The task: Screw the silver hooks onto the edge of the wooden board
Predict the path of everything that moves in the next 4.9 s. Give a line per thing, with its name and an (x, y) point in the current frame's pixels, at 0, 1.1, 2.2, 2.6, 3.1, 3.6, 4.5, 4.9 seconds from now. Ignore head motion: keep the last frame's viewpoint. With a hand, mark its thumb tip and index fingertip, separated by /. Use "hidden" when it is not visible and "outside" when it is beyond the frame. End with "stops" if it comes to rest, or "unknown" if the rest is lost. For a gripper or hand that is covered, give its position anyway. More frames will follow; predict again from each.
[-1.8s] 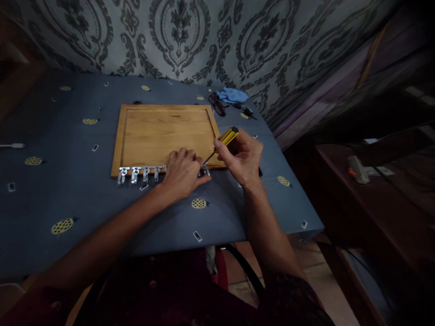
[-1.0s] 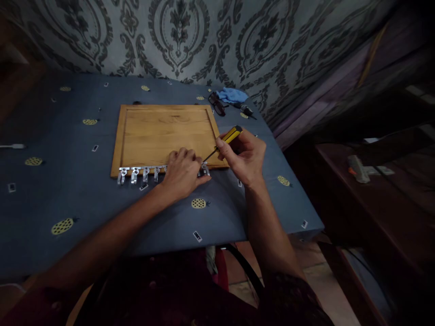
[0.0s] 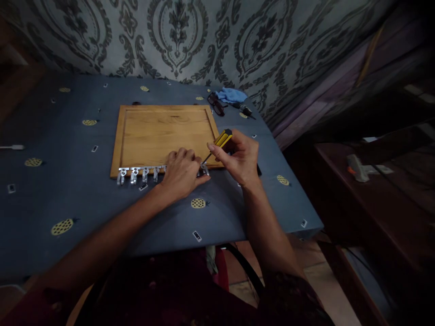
right hand: (202, 146)/(221, 151) (212, 138)/(226, 147) (205, 146)/(209, 145) (202, 144)/(218, 151) unknown

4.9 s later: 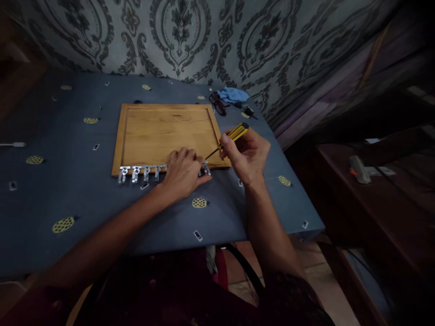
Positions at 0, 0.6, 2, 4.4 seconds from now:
yellow and black screwdriver: (228, 140) (222, 142) (220, 144) (234, 159)
right hand: (216, 136)/(220, 140) (210, 138)/(220, 147) (206, 142)/(212, 145) (222, 161)/(227, 146)

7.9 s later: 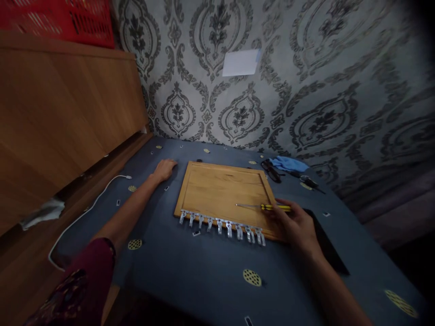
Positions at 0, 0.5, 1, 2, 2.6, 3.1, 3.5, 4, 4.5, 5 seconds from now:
yellow and black screwdriver: (265, 207) (258, 207) (255, 207) stops
left hand: (178, 170)/(177, 165) (164, 176)/(169, 178) (162, 181)/(165, 181) (236, 313)/(245, 306) (254, 306)/(259, 305) (262, 274)/(267, 283) (270, 235)/(268, 241) (267, 229)/(263, 230) (262, 230)/(262, 233) (263, 229)/(260, 233)
right hand: (267, 202)/(272, 199) (264, 208)/(264, 205) (260, 213)/(258, 208) (238, 315)/outside (250, 299)/(250, 311) (263, 274)/(258, 281) (276, 247)/(272, 245) (276, 249)/(268, 245) (277, 251)/(271, 255) (278, 253)/(271, 258)

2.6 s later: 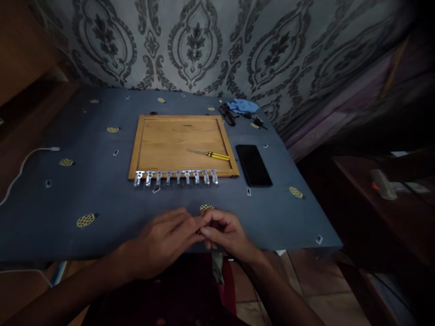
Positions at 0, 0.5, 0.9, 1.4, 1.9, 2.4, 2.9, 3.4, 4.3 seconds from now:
left hand: (201, 232)/(207, 229) (210, 205)/(215, 211) (219, 172)/(217, 177) (220, 168)/(218, 170) (217, 170)/(217, 172) (217, 169)/(215, 173) (218, 169)/(215, 173) (217, 170)/(217, 172) (218, 185)/(210, 174)
right hand: (199, 228)/(204, 234) (211, 206)/(210, 211) (225, 180)/(223, 180) (228, 182)/(221, 181) (228, 183)/(223, 188) (228, 184)/(223, 190) (227, 185)/(223, 192) (227, 185)/(223, 191) (227, 184)/(221, 188)

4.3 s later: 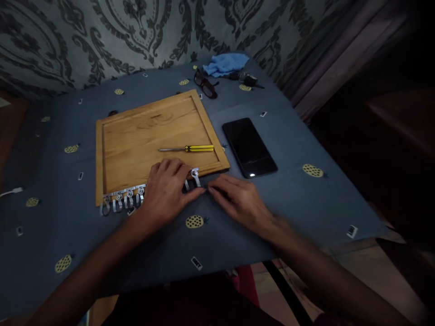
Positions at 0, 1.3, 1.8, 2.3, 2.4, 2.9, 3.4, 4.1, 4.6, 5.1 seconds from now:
yellow and black screwdriver: (188, 149) (234, 140) (225, 163) (222, 161) (223, 161) (225, 160) (221, 163) (220, 166) (215, 164) (193, 167)
right hand: (210, 187)/(206, 191) (260, 115)/(259, 126) (244, 139)/(246, 151) (244, 139)/(242, 150) (244, 139)/(243, 150) (248, 138)/(246, 149) (254, 138)/(252, 150) (247, 142)/(247, 150) (240, 143)/(242, 149) (197, 152)/(210, 150)

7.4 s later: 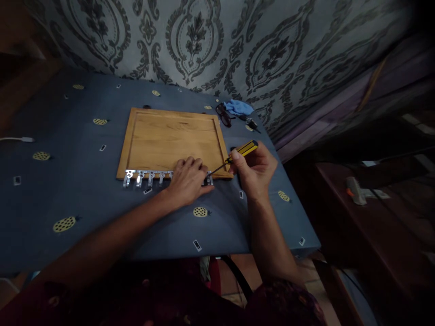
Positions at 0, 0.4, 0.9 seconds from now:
right hand: (229, 151)/(237, 158) (223, 153)/(235, 159) (224, 156)/(231, 150)

